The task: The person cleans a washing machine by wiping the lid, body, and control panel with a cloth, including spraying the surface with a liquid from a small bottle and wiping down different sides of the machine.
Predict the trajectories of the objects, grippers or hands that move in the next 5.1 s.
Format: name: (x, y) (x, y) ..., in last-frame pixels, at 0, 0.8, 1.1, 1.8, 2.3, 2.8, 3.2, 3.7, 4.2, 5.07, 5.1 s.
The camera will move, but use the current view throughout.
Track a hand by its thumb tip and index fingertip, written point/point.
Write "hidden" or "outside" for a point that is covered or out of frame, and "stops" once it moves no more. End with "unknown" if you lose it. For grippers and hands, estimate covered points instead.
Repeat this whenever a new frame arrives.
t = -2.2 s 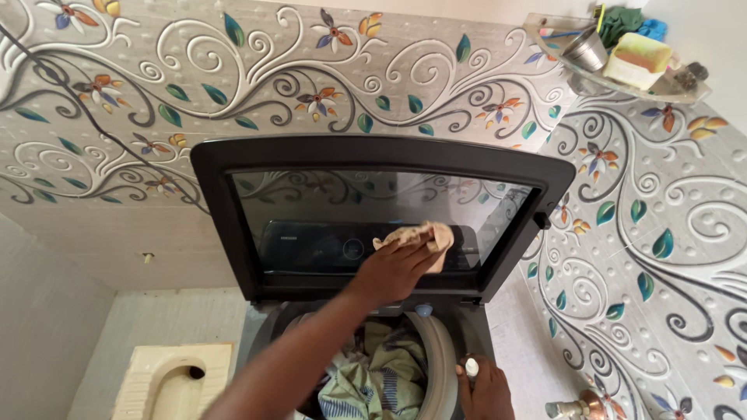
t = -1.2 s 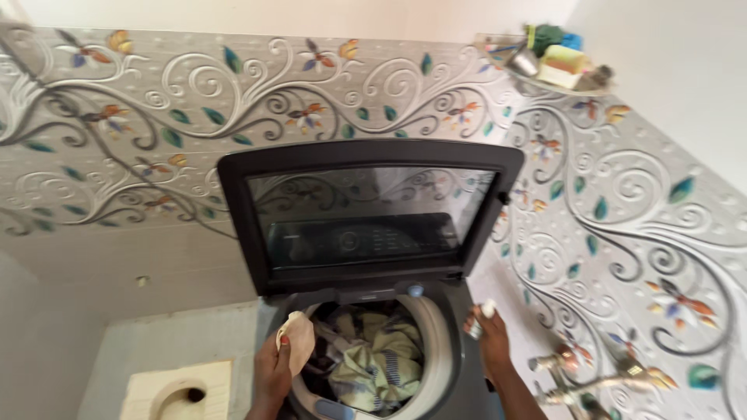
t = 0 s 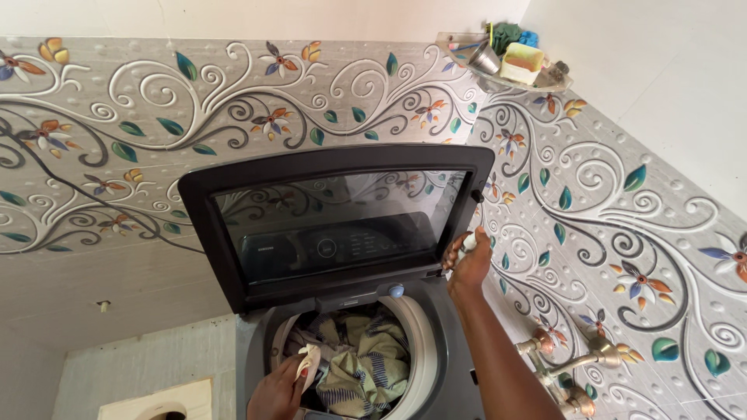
beige cleaning cloth: (308, 363) (308, 362) (308, 362) (283, 260) (295, 198) (344, 186) (389, 184) (438, 180) (416, 247) (349, 268) (352, 268)
small white spray bottle: (463, 251) (437, 274) (427, 297) (459, 319) stops
left hand: (303, 371)/(303, 357) (304, 370)/(302, 355) (303, 368)/(303, 355) (265, 263)/(270, 249) (333, 210)/(302, 189) (382, 182)/(350, 171) (424, 190)/(403, 169) (463, 201)/(459, 173) (422, 270)/(432, 249) (361, 296)/(370, 272) (362, 295)/(373, 272)
right hand: (482, 227)/(460, 247) (443, 252)/(430, 275) (427, 276)/(423, 302) (448, 318)/(451, 311) stops

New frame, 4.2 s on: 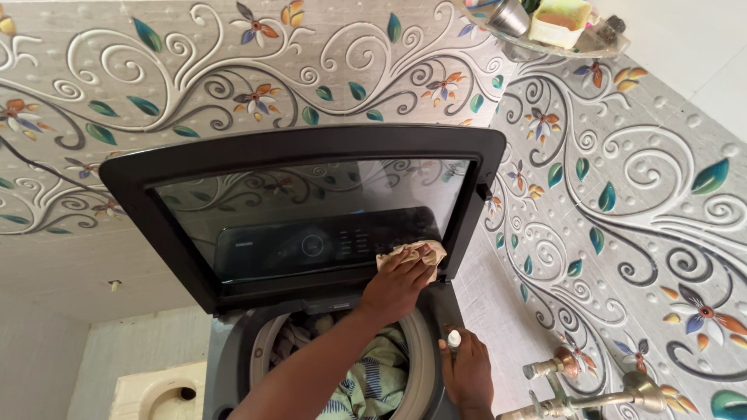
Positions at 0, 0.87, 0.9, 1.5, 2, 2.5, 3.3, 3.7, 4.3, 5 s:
beige cleaning cloth: (414, 257) (338, 276) (341, 276) (419, 265) (351, 251) (389, 191) (381, 266) (271, 229) (425, 195) (391, 156)
left hand: (420, 284)/(432, 261) (350, 308)/(361, 282) (351, 307)/(364, 282) (414, 300)/(426, 282) (348, 284)/(369, 262) (397, 225)/(409, 202) (374, 295)/(386, 280) (252, 259)/(278, 235) (421, 219)/(440, 191) (366, 192)/(384, 159)

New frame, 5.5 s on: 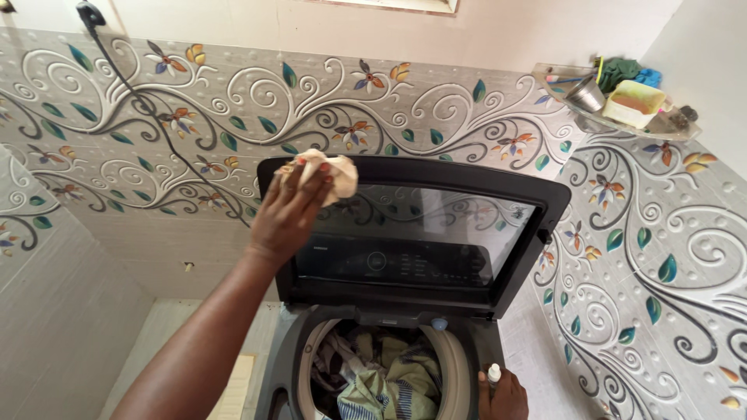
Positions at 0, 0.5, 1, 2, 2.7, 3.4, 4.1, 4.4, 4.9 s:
beige cleaning cloth: (323, 175) (312, 153) (230, 243) (295, 327) (297, 312) (291, 322) (215, 242) (273, 142) (277, 183)
small white spray bottle: (494, 375) (495, 372) (494, 372) (495, 372) (497, 371) (495, 377) (493, 374) (494, 377) (541, 390)
black-framed glass washing machine lid: (406, 237) (406, 237) (406, 237) (406, 237) (406, 237) (406, 237) (406, 237) (406, 237) (394, 263)
left hand: (310, 198)/(331, 175) (309, 171)/(308, 142) (216, 258)/(212, 252) (313, 347)/(314, 324) (282, 341)/(299, 312) (276, 351)/(295, 321) (203, 252)/(202, 231) (270, 142)/(272, 123) (278, 184)/(276, 180)
right hand: (482, 371)/(491, 367) (483, 372)/(492, 366) (481, 370)/(491, 364) (482, 370)/(492, 364) (485, 370)/(492, 366) (483, 376)/(488, 371) (481, 373)/(488, 372) (483, 377)/(492, 377) (538, 378)/(533, 380)

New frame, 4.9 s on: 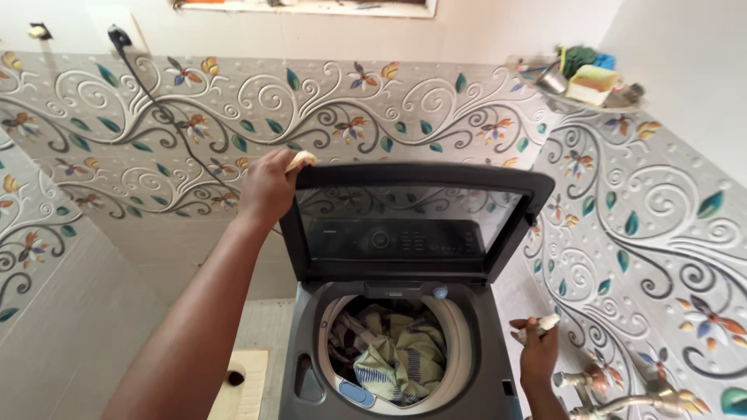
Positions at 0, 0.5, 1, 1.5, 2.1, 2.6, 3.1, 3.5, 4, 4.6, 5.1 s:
beige cleaning cloth: (300, 161) (278, 239) (268, 318) (269, 333) (277, 365) (288, 386) (299, 403) (301, 402) (307, 393) (324, 364) (325, 375)
small white spray bottle: (537, 328) (589, 342) (591, 382) (596, 404) outside outside outside outside (571, 406) (548, 380) (539, 361)
black-framed glass washing machine lid: (403, 224) (409, 263) (402, 307) (403, 315) (410, 333) (411, 341) (410, 350) (406, 346) (405, 339) stops
left hand: (301, 161)/(298, 159) (281, 255)/(287, 234) (265, 339)/(271, 324) (267, 356)/(270, 337) (277, 389)/(280, 366) (287, 414)/(292, 390) outside/(300, 412) outside/(304, 411) (307, 414)/(305, 391) (329, 389)/(326, 367) (345, 402)/(338, 377)
right hand: (533, 317)/(530, 321) (602, 324)/(580, 321) (607, 360)/(582, 366) (611, 380)/(585, 391) (608, 401)/(584, 413) (595, 415)/outside outside (565, 419)/(558, 415) (554, 397)/(556, 392) (532, 374)/(539, 365) (525, 355)/(533, 347)

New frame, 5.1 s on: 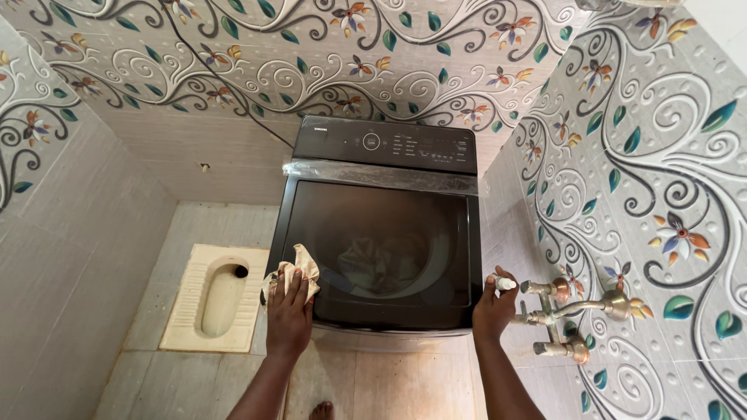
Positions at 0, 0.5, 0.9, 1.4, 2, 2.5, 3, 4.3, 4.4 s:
beige cleaning cloth: (294, 274) (323, 287) (433, 308) (298, 289) (442, 305) (298, 288) (370, 274) (457, 260) (452, 236)
left hand: (311, 299)/(306, 277) (342, 313)/(336, 287) (430, 339)/(448, 311) (305, 318)/(308, 294) (448, 323)/(456, 311) (301, 307)/(311, 292) (378, 298)/(384, 271) (440, 273)/(467, 272) (435, 252)/(456, 246)

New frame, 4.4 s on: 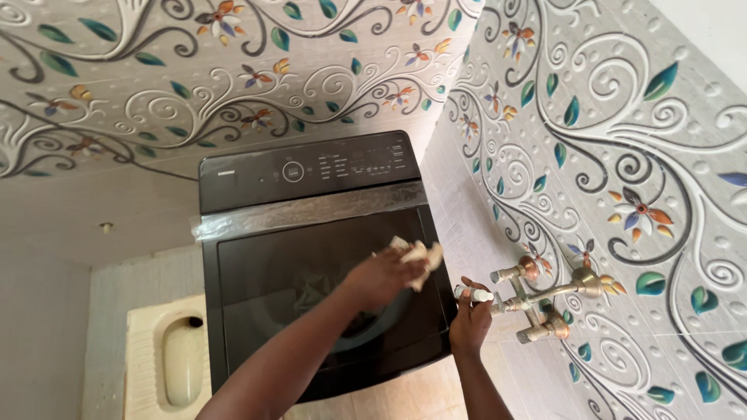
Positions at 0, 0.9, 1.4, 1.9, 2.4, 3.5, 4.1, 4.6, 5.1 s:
beige cleaning cloth: (416, 260) (422, 274) (287, 260) (387, 279) (307, 320) (146, 331) (243, 302) (363, 332) (425, 306)
left hand: (403, 285)/(422, 269) (411, 302)/(428, 295) (296, 287)/(305, 263) (391, 310)/(395, 278) (297, 345)/(317, 323) (137, 362)/(147, 337) (248, 334)/(261, 302) (360, 369)/(380, 337) (432, 335)/(445, 310)

